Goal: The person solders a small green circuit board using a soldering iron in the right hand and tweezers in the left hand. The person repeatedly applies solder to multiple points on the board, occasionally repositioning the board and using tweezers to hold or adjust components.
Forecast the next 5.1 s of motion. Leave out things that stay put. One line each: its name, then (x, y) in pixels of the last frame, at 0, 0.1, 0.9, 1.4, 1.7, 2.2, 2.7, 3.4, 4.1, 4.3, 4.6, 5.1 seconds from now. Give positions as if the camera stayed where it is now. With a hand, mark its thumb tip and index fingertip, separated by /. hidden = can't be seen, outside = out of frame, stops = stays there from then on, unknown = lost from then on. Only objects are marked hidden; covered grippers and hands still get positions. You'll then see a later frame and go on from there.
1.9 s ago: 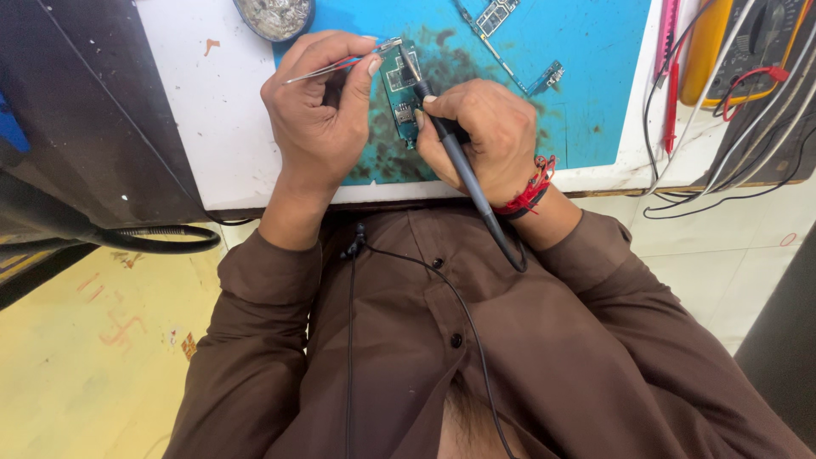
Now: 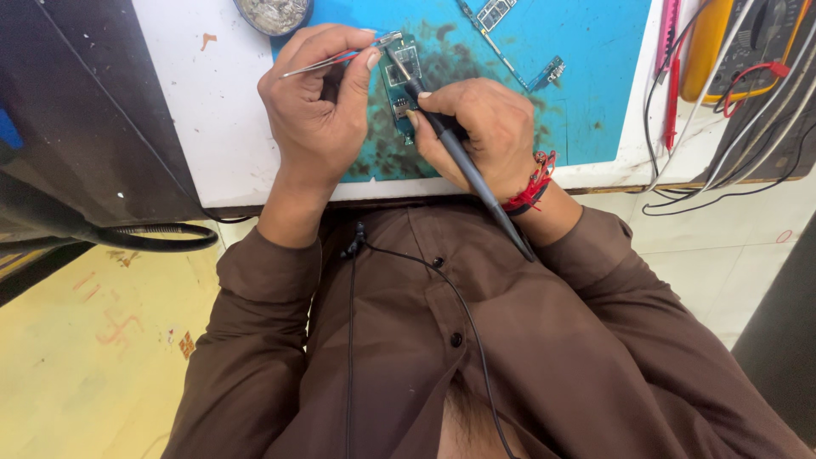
grey soldering iron: (453, 145) (452, 144) (449, 145) (457, 142) (457, 143) (462, 141) (462, 140) (459, 140) (464, 133) stops
red tweezers: (331, 61) (331, 61) (330, 62) (330, 59) (328, 55) (321, 67) (319, 65) (316, 63) stops
left hand: (370, 48)/(367, 36) (370, 48)/(368, 36) (370, 49)/(368, 37) (369, 47)/(367, 35) (369, 48)/(363, 29) (358, 58)/(351, 41) (359, 54)/(352, 40) (359, 50)/(352, 39) (357, 52)/(352, 40) stops
right hand: (415, 116)/(427, 102) (415, 116)/(427, 102) (412, 116)/(422, 104) (416, 110)/(429, 95) (418, 110)/(428, 97) (419, 108)/(434, 93) (419, 109)/(433, 94) (416, 111)/(431, 93) (420, 105)/(434, 90) stops

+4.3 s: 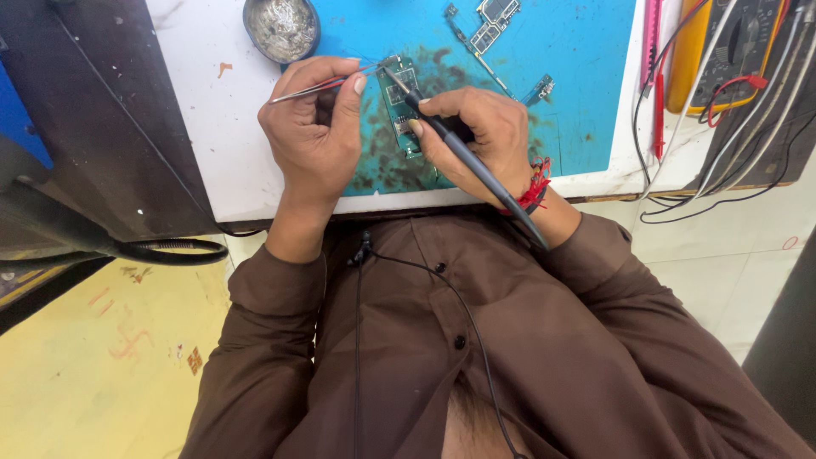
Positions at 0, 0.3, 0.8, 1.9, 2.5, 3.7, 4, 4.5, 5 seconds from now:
grey soldering iron: (459, 148) (459, 147) (459, 147) (471, 143) (466, 120) (503, 106) (503, 153) stops
red tweezers: (320, 87) (318, 85) (316, 85) (305, 83) (245, 157) (314, 132) (364, 111) (375, 115) (379, 116)
small green circuit board: (404, 105) (403, 104) (405, 103) (403, 101) (399, 93) (377, 91) (386, 92) stops
tiny metal connector: (386, 61) (384, 59) (382, 57) (371, 42) stops
left hand: (358, 75)/(352, 66) (355, 73)/(349, 63) (353, 74)/(349, 66) (340, 71)/(334, 64) (271, 140)/(262, 132) (348, 125)/(334, 107) (401, 101)/(394, 88) (410, 100)/(401, 91) (411, 104)/(401, 94)
right hand: (415, 124)/(430, 106) (416, 121)/(431, 103) (416, 121)/(431, 103) (429, 107)/(437, 84) (447, 109)/(428, 60) (458, 87)/(477, 24) (468, 127)/(473, 108) (467, 129)/(478, 116) (466, 131)/(477, 117)

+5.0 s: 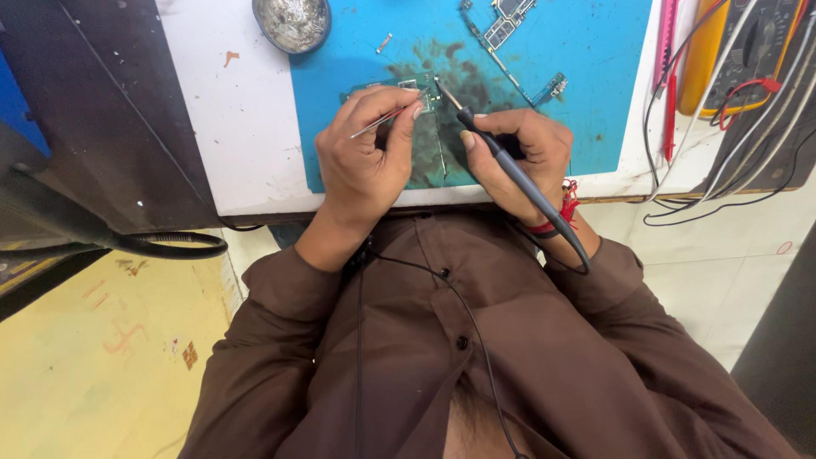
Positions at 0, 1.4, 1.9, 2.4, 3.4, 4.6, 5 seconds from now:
right hand: (471, 134)/(483, 120) (471, 133)/(482, 118) (476, 144)/(487, 136) (476, 141)/(487, 134) (469, 132)/(480, 120) stops

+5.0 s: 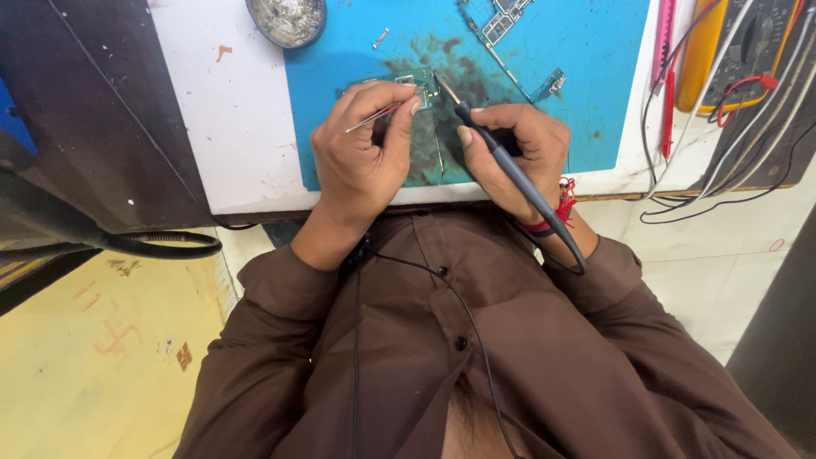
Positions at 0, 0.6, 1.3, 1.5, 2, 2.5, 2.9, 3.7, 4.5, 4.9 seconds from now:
grey soldering iron: (501, 154) (503, 154) (502, 155) (502, 155) (500, 157) (512, 163) (507, 166) (488, 126) (451, 87) (412, 63)
red tweezers: (379, 113) (378, 113) (379, 113) (379, 114) (379, 115) (378, 113) (378, 113) (309, 162) (258, 126) (258, 126)
left hand: (416, 99)/(407, 89) (416, 99)/(405, 91) (417, 99)/(407, 89) (416, 100)/(406, 90) (416, 100)/(407, 89) (415, 97)/(406, 86) (415, 98)/(407, 88) (327, 117)/(347, 117) (323, 97)/(297, 84) (354, 113)/(342, 107)
right hand: (468, 130)/(481, 116) (470, 130)/(483, 116) (470, 132)/(482, 117) (469, 132)/(481, 117) (468, 133)/(479, 116) (478, 137)/(491, 128) (475, 139)/(487, 132) (445, 118)/(463, 64) (425, 54)/(421, 20) (395, 29)/outside

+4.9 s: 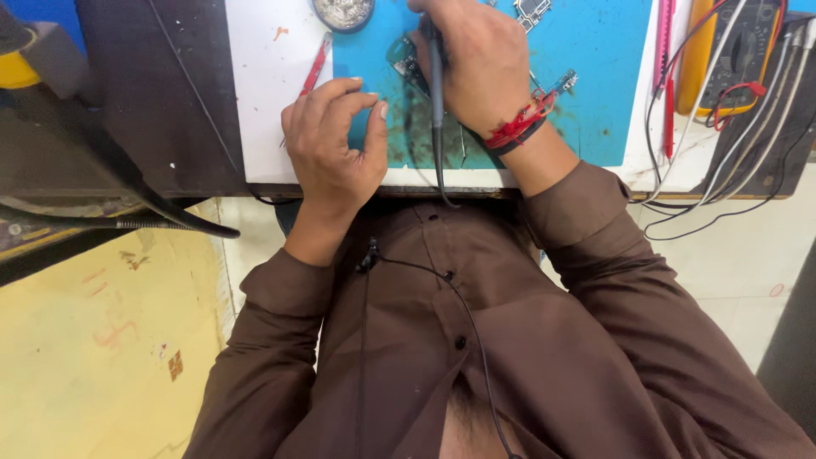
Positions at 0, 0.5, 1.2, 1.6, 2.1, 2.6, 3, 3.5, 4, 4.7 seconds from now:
grey soldering iron: (436, 66) (446, 67) (437, 72) (481, 78) (448, 73) (457, 76) (452, 68) (455, 76) (503, 128) (486, 63)
red tweezers: (311, 80) (311, 80) (311, 80) (308, 90) (261, 69) (302, 69) (337, 71) (342, 74) (464, 97) (369, 25)
left hand: (380, 108)/(371, 100) (381, 109)/(370, 100) (373, 109)/(362, 101) (310, 113)/(284, 87) (259, 103)/(259, 92) (319, 94)/(303, 49) (350, 103)/(338, 72) (359, 104)/(343, 72) (435, 129)/(433, 94) (380, 49)/(372, 20)
right hand: (423, 37)/(415, 5) (432, 27)/(430, 3) (429, 43)/(437, 15) (477, 37)/(477, 22) (443, 31)/(459, 15) (450, 40)/(457, 20) (436, 27)/(463, 15) (441, 35)/(465, 19) (451, 103)/(484, 70) (445, 49)/(493, 15)

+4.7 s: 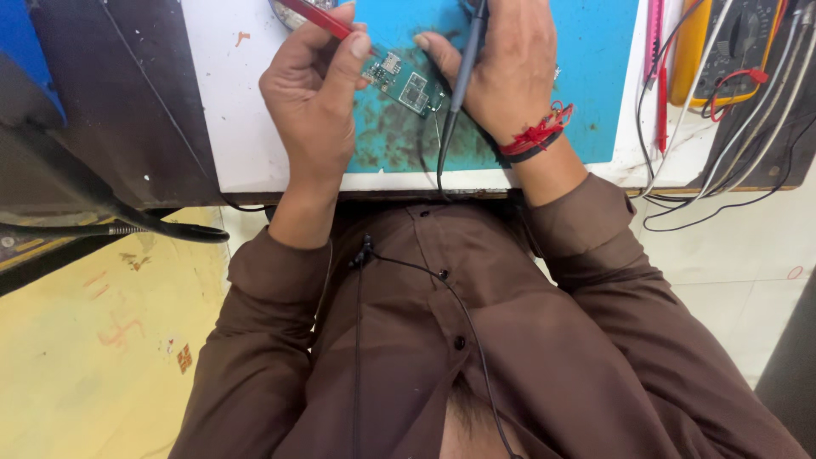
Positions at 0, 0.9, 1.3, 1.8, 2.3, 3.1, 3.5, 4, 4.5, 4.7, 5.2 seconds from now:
grey soldering iron: (469, 54) (473, 64) (473, 56) (496, 70) (454, 111) (441, 96) (507, 108) (508, 157) (498, 154) stops
red tweezers: (324, 20) (373, 55) (382, 59) (367, 51) (295, 61) (294, 62) (334, 45) (354, 46) stops
small green circuit board: (402, 82) (402, 82) (402, 82) (402, 82) (397, 73) (395, 50) (387, 46) (396, 44) stops
tiny metal connector: hidden (419, 55) (420, 52) (420, 51) (380, 81) (382, 74) (413, 80) stops
left hand: (357, 43)/(348, 14) (406, 56)/(397, 45) (409, 60)/(400, 44) (399, 54)/(391, 42) (342, 64)/(325, 53) (341, 63)/(320, 51) (382, 61)/(358, 41) (388, 61)/(365, 43) stops
right hand: (427, 40)/(474, 3) (431, 54)/(477, 20) (431, 51)/(474, 22) (456, 16)/outside (413, 104)/(436, 66) (405, 95)/(423, 53) (472, 84)/(504, 32) (471, 130)/(484, 118) (461, 130)/(471, 118) stops

